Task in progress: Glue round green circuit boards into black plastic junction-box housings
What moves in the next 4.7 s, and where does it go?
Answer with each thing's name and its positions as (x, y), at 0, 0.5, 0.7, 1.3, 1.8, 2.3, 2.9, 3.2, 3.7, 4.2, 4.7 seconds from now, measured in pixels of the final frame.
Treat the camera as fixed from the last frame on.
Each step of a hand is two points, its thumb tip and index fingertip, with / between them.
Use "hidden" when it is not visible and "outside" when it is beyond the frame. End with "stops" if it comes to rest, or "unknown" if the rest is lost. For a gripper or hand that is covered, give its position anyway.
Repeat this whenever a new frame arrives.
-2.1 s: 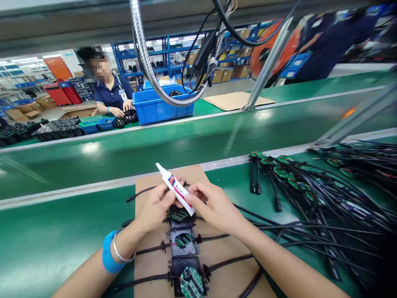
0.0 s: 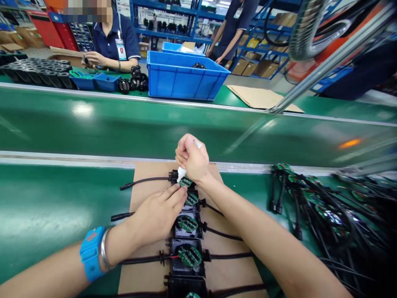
white glue tube: (190, 159) (199, 163) (201, 163) (197, 157) (215, 166) (202, 178) (216, 185) (212, 181) (238, 191) (205, 212) (220, 227)
left hand: (171, 211)/(188, 195) (171, 211)/(188, 195) (171, 210)/(187, 196) (170, 210)/(187, 196) (178, 232)/(193, 214) (180, 234)/(192, 217) (178, 233)/(192, 217) (178, 232)/(191, 217) (175, 256)/(196, 237) (167, 273)/(190, 252) (169, 271)/(188, 252)
right hand: (188, 134)/(185, 151) (196, 136)/(193, 155) (201, 136)/(197, 155) (196, 133)/(193, 151) (226, 138)/(215, 158) (203, 155)/(199, 172) (217, 162)/(211, 179) (213, 158)/(208, 176) (250, 166)/(236, 183) (205, 190)/(200, 209) (222, 206)/(215, 225)

